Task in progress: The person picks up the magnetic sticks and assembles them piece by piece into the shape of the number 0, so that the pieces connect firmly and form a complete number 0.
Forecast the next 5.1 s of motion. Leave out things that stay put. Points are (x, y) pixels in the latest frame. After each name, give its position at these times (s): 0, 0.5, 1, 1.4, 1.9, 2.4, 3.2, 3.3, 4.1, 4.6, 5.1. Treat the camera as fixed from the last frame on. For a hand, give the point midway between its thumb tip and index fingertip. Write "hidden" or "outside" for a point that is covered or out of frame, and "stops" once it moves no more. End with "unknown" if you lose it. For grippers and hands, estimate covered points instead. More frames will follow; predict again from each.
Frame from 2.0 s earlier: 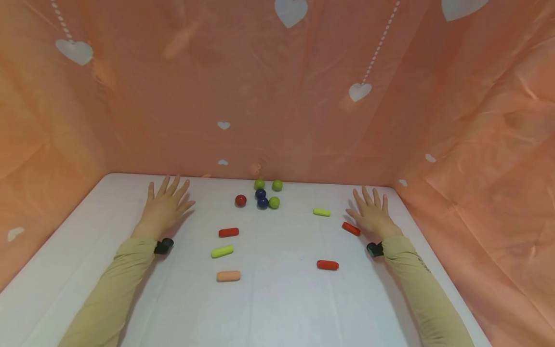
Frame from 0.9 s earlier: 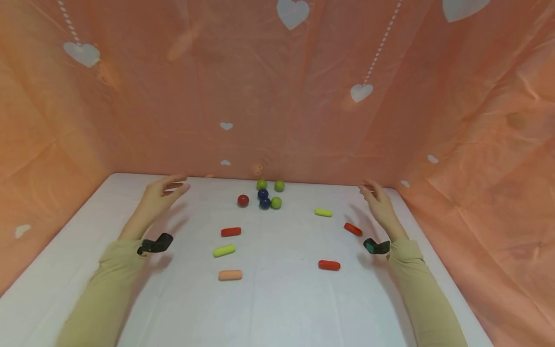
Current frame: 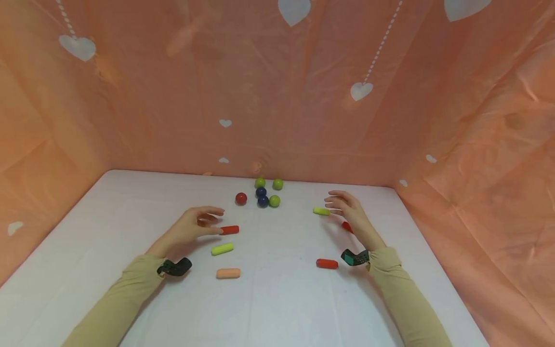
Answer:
red magnetic stick: (229, 229) (229, 229) (230, 228) (230, 227) (231, 228) (233, 225) (259, 215) (262, 215) (273, 216) stops
green magnetic ball: (274, 200) (274, 200) (274, 200) (274, 200) (274, 201) (275, 201) (290, 213) (290, 214) (287, 216) stops
left hand: (219, 223) (225, 229) (226, 229) (226, 229) (226, 229) (229, 226) (254, 217) (258, 216) (264, 214) (242, 196) (238, 196)
right hand: (327, 196) (315, 193) (299, 185) (281, 192) (270, 200) (270, 201) (285, 212) (285, 214) (281, 216) stops

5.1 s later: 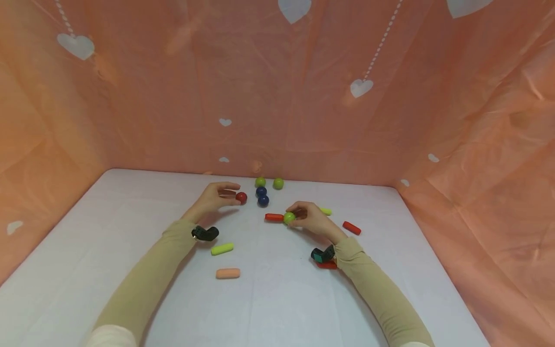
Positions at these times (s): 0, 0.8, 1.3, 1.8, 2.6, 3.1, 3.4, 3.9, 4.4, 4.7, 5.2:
red magnetic ball: (241, 198) (242, 201) (249, 209) (258, 215) stops
yellow-green magnetic stick: (222, 249) (222, 249) (222, 249) (222, 249) (222, 249) (222, 249) (222, 249) (223, 249) (227, 246) (233, 237) (250, 233)
left hand: (237, 196) (241, 201) (247, 208) (256, 214) (246, 211) (223, 232) (219, 244) (226, 250) (226, 247) (233, 237) (248, 231)

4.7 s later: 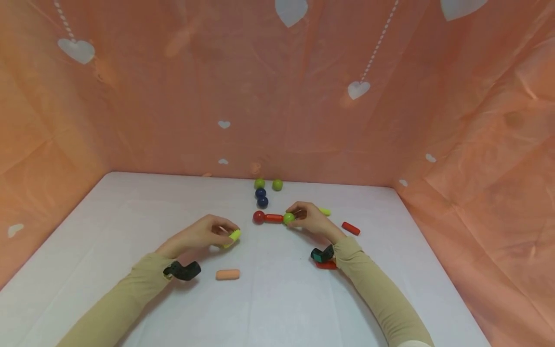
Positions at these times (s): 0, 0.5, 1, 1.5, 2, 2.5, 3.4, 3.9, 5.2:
yellow-green magnetic stick: (232, 238) (250, 234) (256, 230) stops
dark blue magnetic ball: (263, 202) (263, 202) (263, 202) (263, 202) (263, 202) (263, 202) (263, 202) (262, 202) (245, 202)
left hand: (232, 238) (248, 232) (253, 229) (254, 227) (255, 228) (249, 226) (256, 198) (264, 200) (245, 199)

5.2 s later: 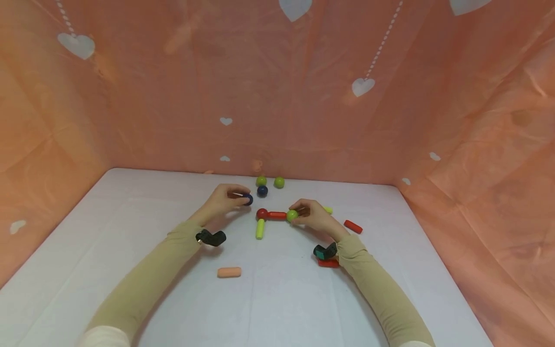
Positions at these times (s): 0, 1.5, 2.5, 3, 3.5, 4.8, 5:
dark blue magnetic ball: (247, 200) (251, 238) (255, 240) (256, 239) (258, 240) (263, 238) (262, 237)
left hand: (246, 197) (249, 237) (251, 239) (251, 238) (252, 238) (257, 237) (256, 235)
right hand: (287, 216) (287, 213) (259, 210) (258, 211) (259, 207) (288, 209) (288, 209)

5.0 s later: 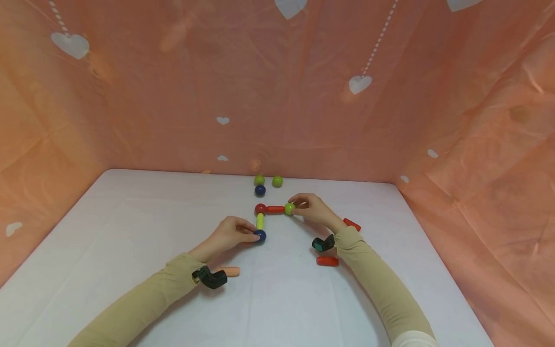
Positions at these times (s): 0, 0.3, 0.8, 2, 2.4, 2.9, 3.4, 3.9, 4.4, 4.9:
peach magnetic stick: (229, 271) (229, 271) (229, 271) (239, 256) (255, 256) stops
left hand: (254, 235) (247, 235) (227, 261) (240, 256) (253, 253) stops
right hand: (286, 208) (286, 208) (285, 208) (286, 208) (286, 208) (286, 208) (285, 208) (287, 202) (279, 182) (271, 183)

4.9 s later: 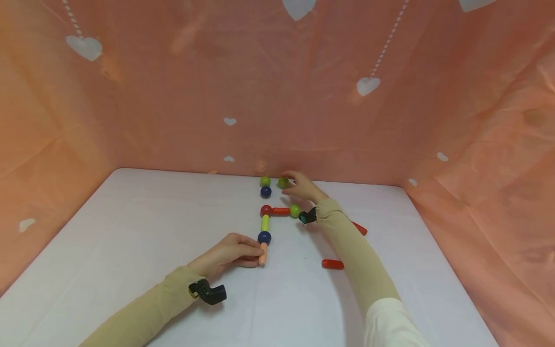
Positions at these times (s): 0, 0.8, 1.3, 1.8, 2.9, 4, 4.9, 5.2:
green magnetic ball: (283, 182) (283, 191) (290, 193) (287, 236) (265, 272) stops
right hand: (277, 184) (277, 191) (285, 193) (283, 236) (265, 267) (299, 248) (326, 261) (324, 263)

